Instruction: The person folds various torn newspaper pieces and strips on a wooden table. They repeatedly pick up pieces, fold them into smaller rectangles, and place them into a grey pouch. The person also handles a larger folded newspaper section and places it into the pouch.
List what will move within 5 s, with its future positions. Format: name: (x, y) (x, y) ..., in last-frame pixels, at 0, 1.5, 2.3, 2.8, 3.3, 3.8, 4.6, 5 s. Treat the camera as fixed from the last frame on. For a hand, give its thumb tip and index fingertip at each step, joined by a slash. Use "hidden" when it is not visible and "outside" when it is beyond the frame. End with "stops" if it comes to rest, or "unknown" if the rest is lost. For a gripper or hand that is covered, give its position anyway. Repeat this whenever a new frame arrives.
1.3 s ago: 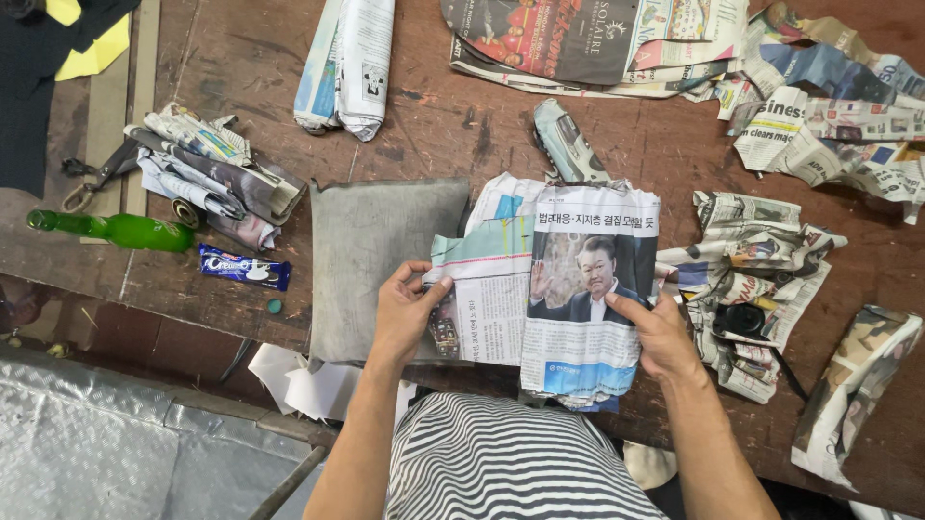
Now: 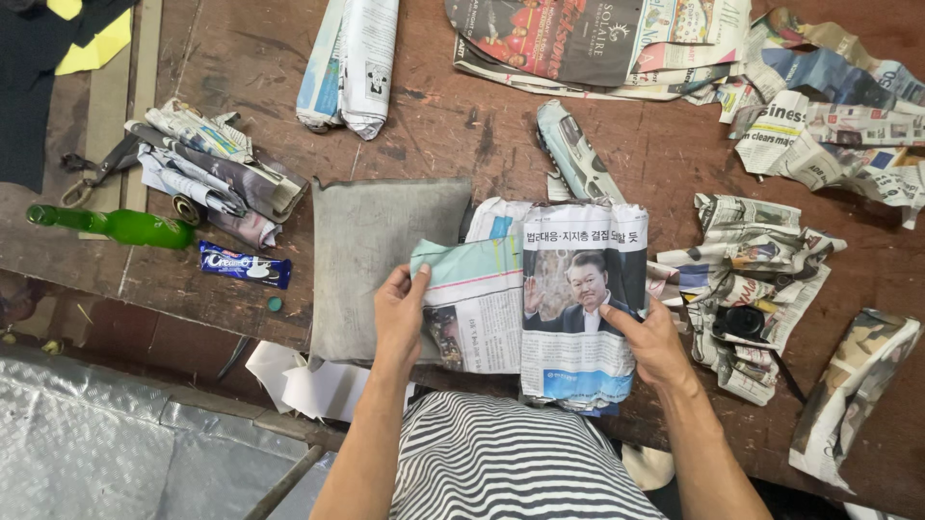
folded newspaper section with a man's portrait: (556, 303) (541, 309) (554, 307) (557, 311) (550, 311) (548, 317) (484, 265) (471, 281)
left hand: (426, 268)/(432, 266) (425, 275)/(429, 272) (410, 267)/(421, 267) (416, 270)/(420, 265) (397, 262)/(406, 262) (395, 265)/(394, 260) (466, 294)/(467, 274) (430, 292)/(441, 281)
right hand: (604, 312)/(600, 291) (599, 324)/(597, 302) (602, 313)/(600, 294) (604, 316)/(600, 298) (600, 317)/(596, 299) (597, 317)/(594, 299) (484, 378)/(492, 301) (493, 354)/(496, 293)

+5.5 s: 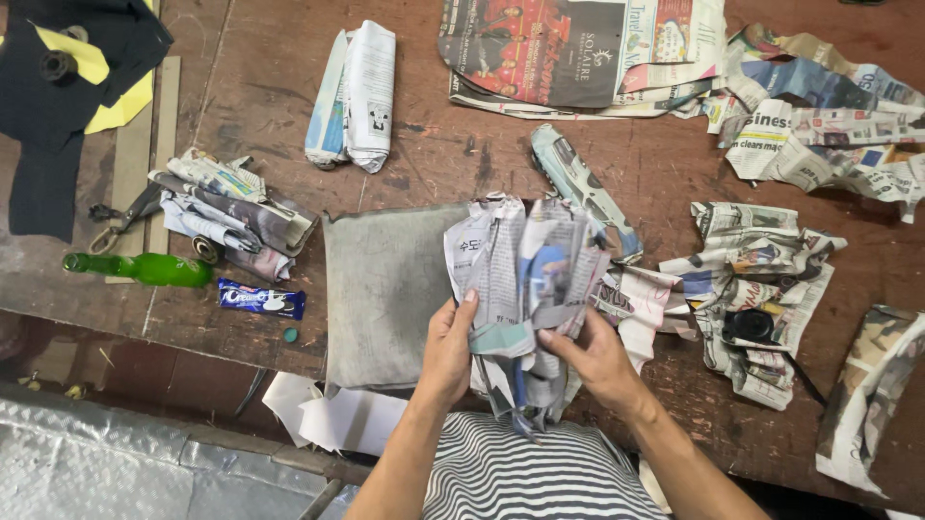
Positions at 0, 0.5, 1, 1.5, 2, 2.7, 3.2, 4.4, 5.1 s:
folded newspaper section with a man's portrait: (526, 296) (522, 308) (527, 309) (537, 310) (580, 306) (561, 311) (583, 319) outside outside
torn newspaper piece with purple print: (608, 296) (608, 296) (608, 296) (608, 296) (608, 296) (608, 296) (608, 296) (608, 296) (576, 319)
left hand: (471, 296)/(493, 293) (436, 283)/(441, 266) (425, 285)/(435, 274) (415, 283)/(438, 270) (571, 347)/(597, 351) (556, 320)/(532, 260) (578, 330)/(565, 266) (575, 355)/(503, 331) (524, 317)/(507, 319)
right hand: (547, 340)/(547, 315) (608, 322)/(594, 294) (620, 325)/(610, 300) (622, 328)/(613, 295) (666, 316)/(640, 288) (595, 320)/(600, 294) (582, 340)/(627, 290) (838, 375)/(889, 355) (694, 313)/(697, 288)

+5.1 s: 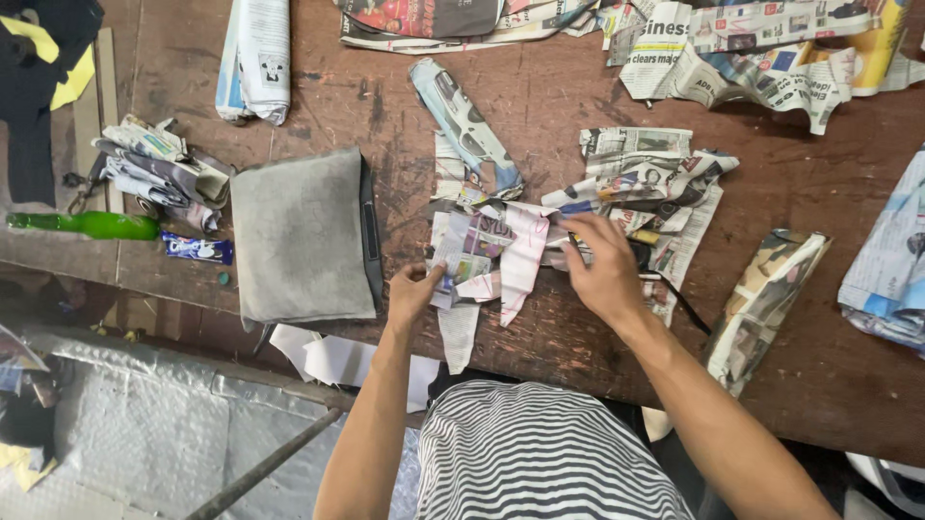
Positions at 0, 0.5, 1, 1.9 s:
grey pouch: (306, 238) (306, 238) (305, 247) (268, 276)
pinkish-white torn newspaper piece: (523, 256) (541, 225) (543, 263) (392, 259)
torn newspaper piece with purple print: (465, 263) (443, 263) (374, 233) (374, 233)
left hand: (442, 264)/(435, 268) (440, 273)/(434, 258) (370, 256)/(342, 229) (211, 285)/(208, 269)
right hand: (563, 247)/(564, 222) (575, 194)/(577, 180) (568, 242)/(555, 231) (313, 266)/(304, 252)

